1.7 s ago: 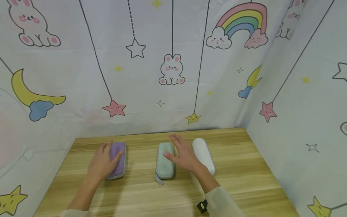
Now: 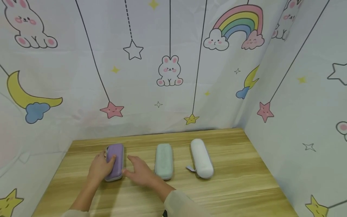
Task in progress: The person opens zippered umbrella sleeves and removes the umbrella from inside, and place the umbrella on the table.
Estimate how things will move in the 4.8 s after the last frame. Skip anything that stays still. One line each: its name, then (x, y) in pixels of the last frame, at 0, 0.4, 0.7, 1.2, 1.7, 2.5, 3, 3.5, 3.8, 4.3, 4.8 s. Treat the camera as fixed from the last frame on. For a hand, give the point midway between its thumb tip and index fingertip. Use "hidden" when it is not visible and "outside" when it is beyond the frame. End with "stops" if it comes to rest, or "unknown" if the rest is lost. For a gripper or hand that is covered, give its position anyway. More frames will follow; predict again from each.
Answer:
left hand: (108, 153) (109, 152) (109, 152) (111, 153) (110, 155) (112, 154) (111, 154) (115, 156) (115, 157) (117, 155) (119, 154)
right hand: (124, 161) (119, 163) (117, 162) (116, 166) (118, 168) (123, 163) (124, 161) (120, 165) (119, 165) (126, 154) (128, 152)

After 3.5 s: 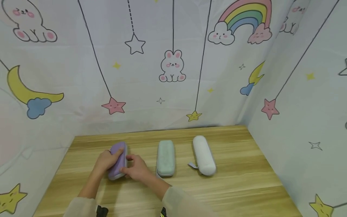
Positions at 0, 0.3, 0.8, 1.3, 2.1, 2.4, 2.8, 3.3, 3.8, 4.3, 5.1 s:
purple zippered umbrella case: (118, 161) (117, 162) (117, 163) (120, 165) (119, 165) (119, 166) (120, 167) (121, 167) (123, 171) (128, 172) (132, 170)
left hand: (117, 153) (117, 154) (119, 152) (121, 151) (122, 146) (122, 149) (124, 150) (124, 153) (129, 159) (136, 163) (138, 168)
right hand: (121, 161) (121, 162) (128, 151) (129, 148) (130, 148) (130, 147) (127, 144) (123, 142) (128, 150) (134, 157) (141, 163)

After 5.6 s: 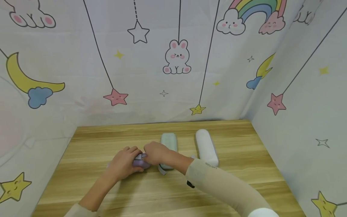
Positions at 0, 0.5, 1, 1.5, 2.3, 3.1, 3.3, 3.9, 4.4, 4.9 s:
purple zippered umbrella case: (134, 163) (134, 163) (133, 164) (134, 164) (134, 163) (132, 164) (133, 163) (131, 159) stops
left hand: (141, 162) (141, 160) (141, 161) (142, 162) (144, 159) (141, 157) (140, 156) (133, 151) (130, 149) (127, 148)
right hand: (144, 157) (141, 156) (144, 160) (145, 162) (145, 156) (142, 155) (143, 154) (142, 149) (139, 145) (139, 145)

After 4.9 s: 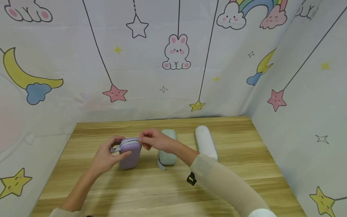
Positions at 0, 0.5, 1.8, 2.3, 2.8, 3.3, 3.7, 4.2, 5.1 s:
left hand: (127, 144) (126, 143) (127, 147) (127, 146) (124, 145) (128, 146) (129, 145) (132, 141) (118, 143)
right hand: (138, 141) (133, 142) (131, 146) (131, 146) (132, 148) (132, 148) (133, 147) (138, 145) (135, 146)

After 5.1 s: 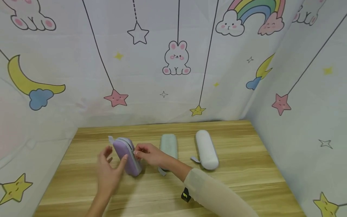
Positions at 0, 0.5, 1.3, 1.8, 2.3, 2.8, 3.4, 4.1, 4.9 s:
purple zippered umbrella case: (127, 157) (128, 155) (130, 151) (128, 151) (125, 149) (125, 149) stops
left hand: (117, 149) (123, 150) (124, 146) (122, 146) (120, 144) (119, 145) (118, 148) stops
right hand: (133, 153) (132, 150) (133, 148) (131, 151) (130, 155) (130, 158) (131, 163) (131, 166) (129, 169)

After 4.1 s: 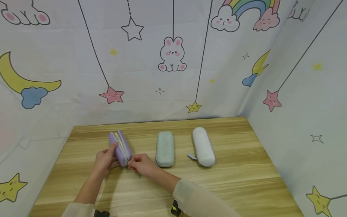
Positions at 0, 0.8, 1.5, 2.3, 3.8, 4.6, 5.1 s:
left hand: (114, 146) (113, 145) (113, 146) (113, 147) (109, 146) (107, 144) (101, 145)
right hand: (127, 164) (126, 166) (125, 166) (128, 158) (129, 150) (131, 151) (132, 154)

